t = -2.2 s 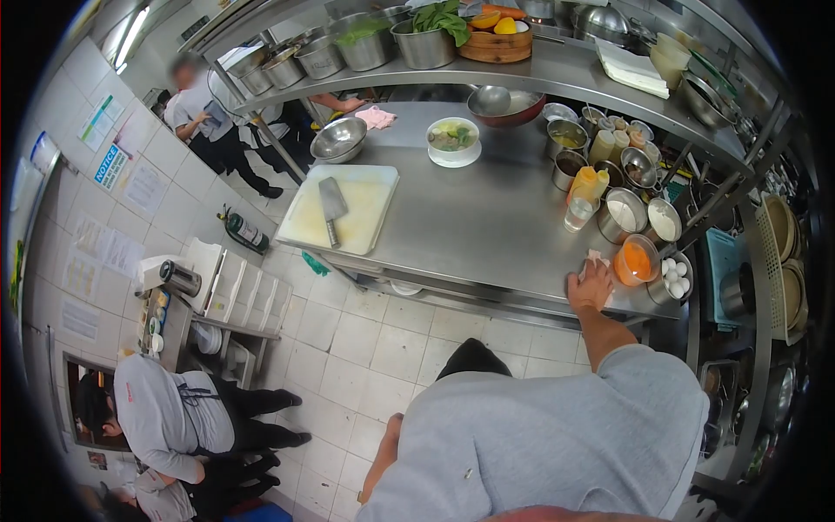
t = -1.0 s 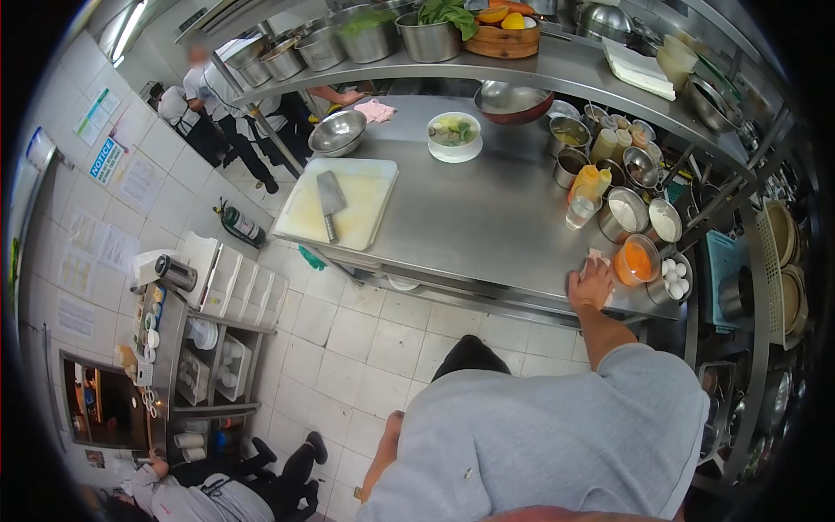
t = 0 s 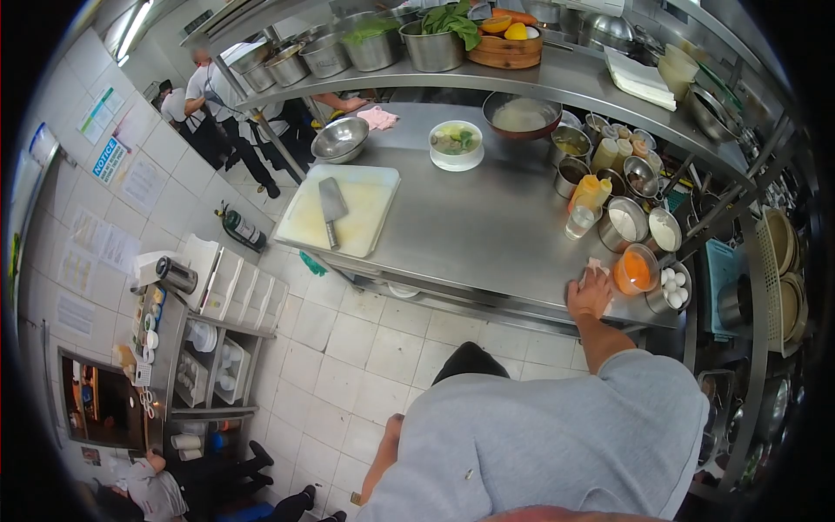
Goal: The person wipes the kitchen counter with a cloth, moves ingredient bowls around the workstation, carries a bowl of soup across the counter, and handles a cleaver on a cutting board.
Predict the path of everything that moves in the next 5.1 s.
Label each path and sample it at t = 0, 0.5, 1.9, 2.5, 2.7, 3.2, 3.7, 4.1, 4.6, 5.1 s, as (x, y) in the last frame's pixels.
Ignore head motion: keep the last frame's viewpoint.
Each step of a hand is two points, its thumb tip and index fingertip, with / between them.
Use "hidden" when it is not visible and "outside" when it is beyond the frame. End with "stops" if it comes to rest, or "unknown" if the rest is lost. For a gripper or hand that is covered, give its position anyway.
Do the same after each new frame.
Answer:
pink cleaning cloth: (599, 274) (599, 274) (599, 274) (546, 251) (483, 216) (400, 208) (396, 214) (401, 224) (405, 225) (387, 222)
left hand: (413, 413)/(408, 414) (412, 414)/(406, 416) (410, 413)/(406, 414) (397, 410)/(396, 416) (388, 371)/(390, 375) (393, 236)/(395, 241) (387, 217)/(389, 215) (369, 333)/(366, 340) (386, 306)/(391, 313) (249, 184)/(239, 173)
right hand: (576, 283)/(591, 268) (576, 283)/(590, 268) (575, 283)/(591, 267) (521, 241)/(539, 235) (453, 208)/(471, 204) (403, 218)/(404, 218) (394, 205)/(399, 197) (387, 228)/(391, 212) (386, 228)/(390, 211) (358, 199)/(350, 181)

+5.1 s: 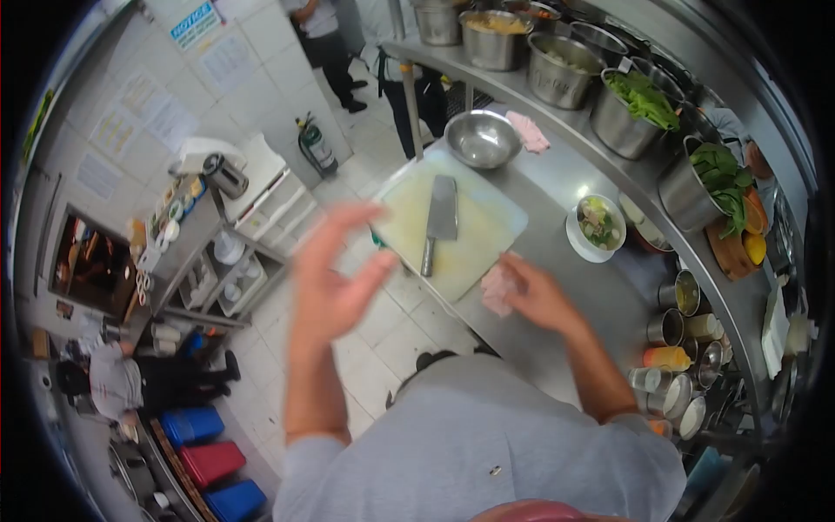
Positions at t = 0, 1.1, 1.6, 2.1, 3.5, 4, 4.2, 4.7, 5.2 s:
white bowl of soup on a saucer: (598, 226) (598, 226) (598, 226) (598, 226) (536, 223) (300, 229) (247, 227) (178, 235) (166, 262)

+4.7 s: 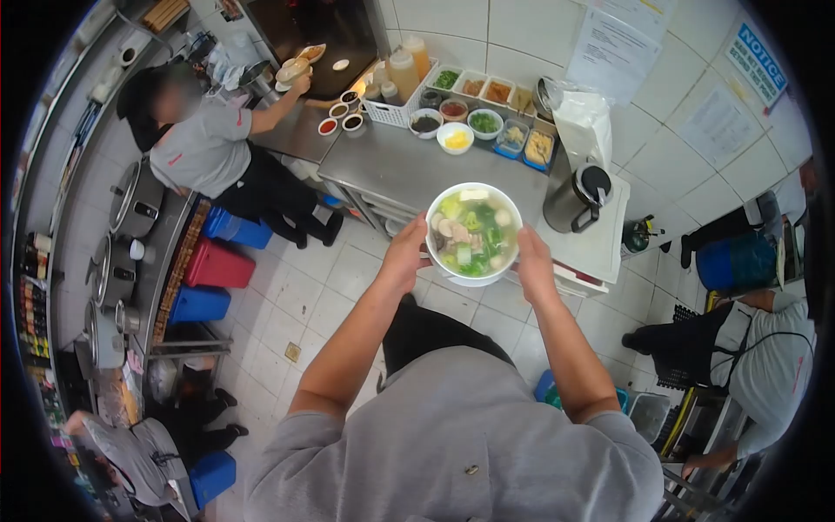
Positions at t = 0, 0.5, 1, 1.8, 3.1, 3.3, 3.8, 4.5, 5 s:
white bowl of soup on a saucer: (474, 232) (404, 169) (403, 165) (403, 165) (403, 165) (403, 165) (403, 165) hidden hidden
left hand: (423, 219)/(433, 214) (367, 153)/(376, 155) (358, 170)/(362, 175) (346, 373)/(346, 366) outside outside (582, 504)/(583, 499) (583, 493)/(582, 487) (584, 498)/(582, 494)
right hand: (522, 230)/(515, 222) (438, 164)/(437, 166) (432, 200)/(439, 197) (322, 468)/(328, 464) outside outside outside outside outside

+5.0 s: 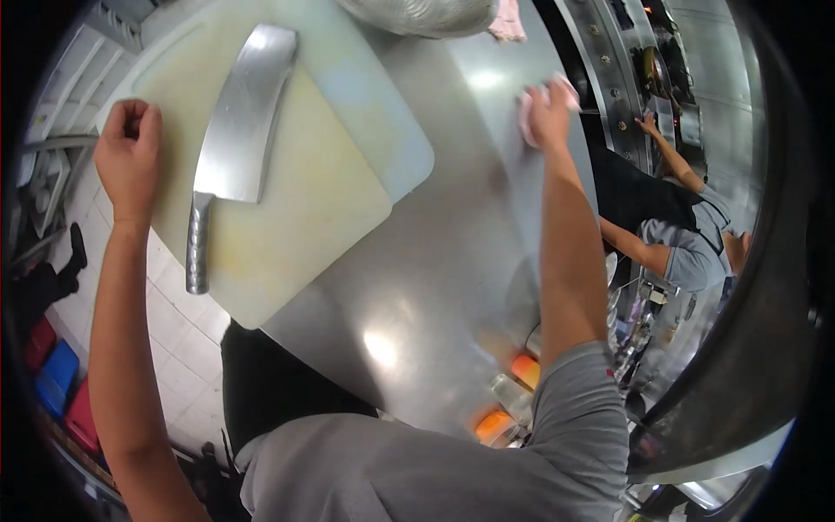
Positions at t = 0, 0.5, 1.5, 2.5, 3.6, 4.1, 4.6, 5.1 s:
pink cleaning cloth: (545, 110) (547, 281) (416, 478) (509, 293) (448, 436) (445, 430) stops
left hand: (152, 108)/(147, 112) (149, 113)/(147, 116) (147, 139)/(149, 122) (162, 180)/(161, 174) (162, 198)/(156, 193) (166, 198)/(160, 193) (170, 192)/(167, 172) (173, 187)/(170, 165)
right hand: (531, 91)/(547, 82) (552, 258)/(552, 249) (430, 464)/(432, 454) (493, 258)/(504, 253) (447, 423)/(467, 423) stops

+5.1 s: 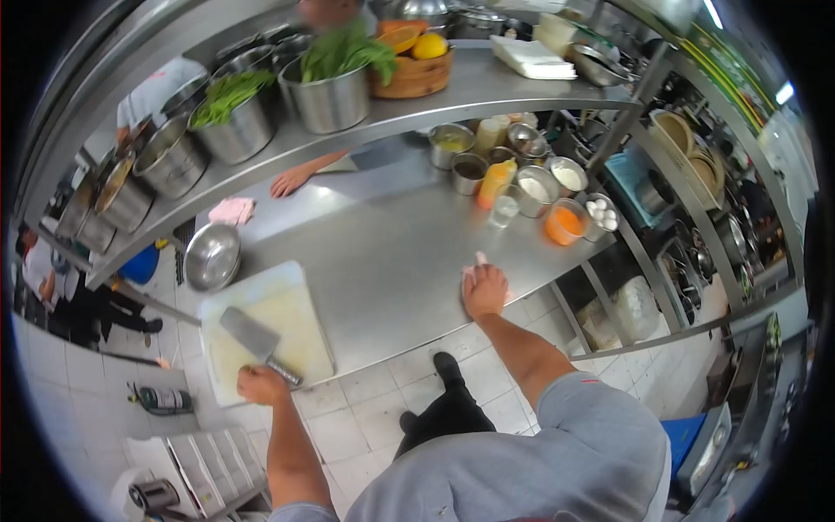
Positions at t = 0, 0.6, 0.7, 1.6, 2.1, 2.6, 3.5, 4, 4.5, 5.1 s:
pink cleaning cloth: (480, 277) (611, 129) (608, 108) (531, 109) (339, 222) (406, 299) (346, 325) stops
right hand: (471, 276)/(484, 259) (608, 118)/(613, 112) (609, 91)/(612, 89) (534, 98)/(532, 91) (329, 229)/(325, 219) (401, 317)/(394, 289) (84, 281)/(80, 263) (168, 270)/(163, 264) (150, 284)/(152, 272) (134, 282)/(136, 271)

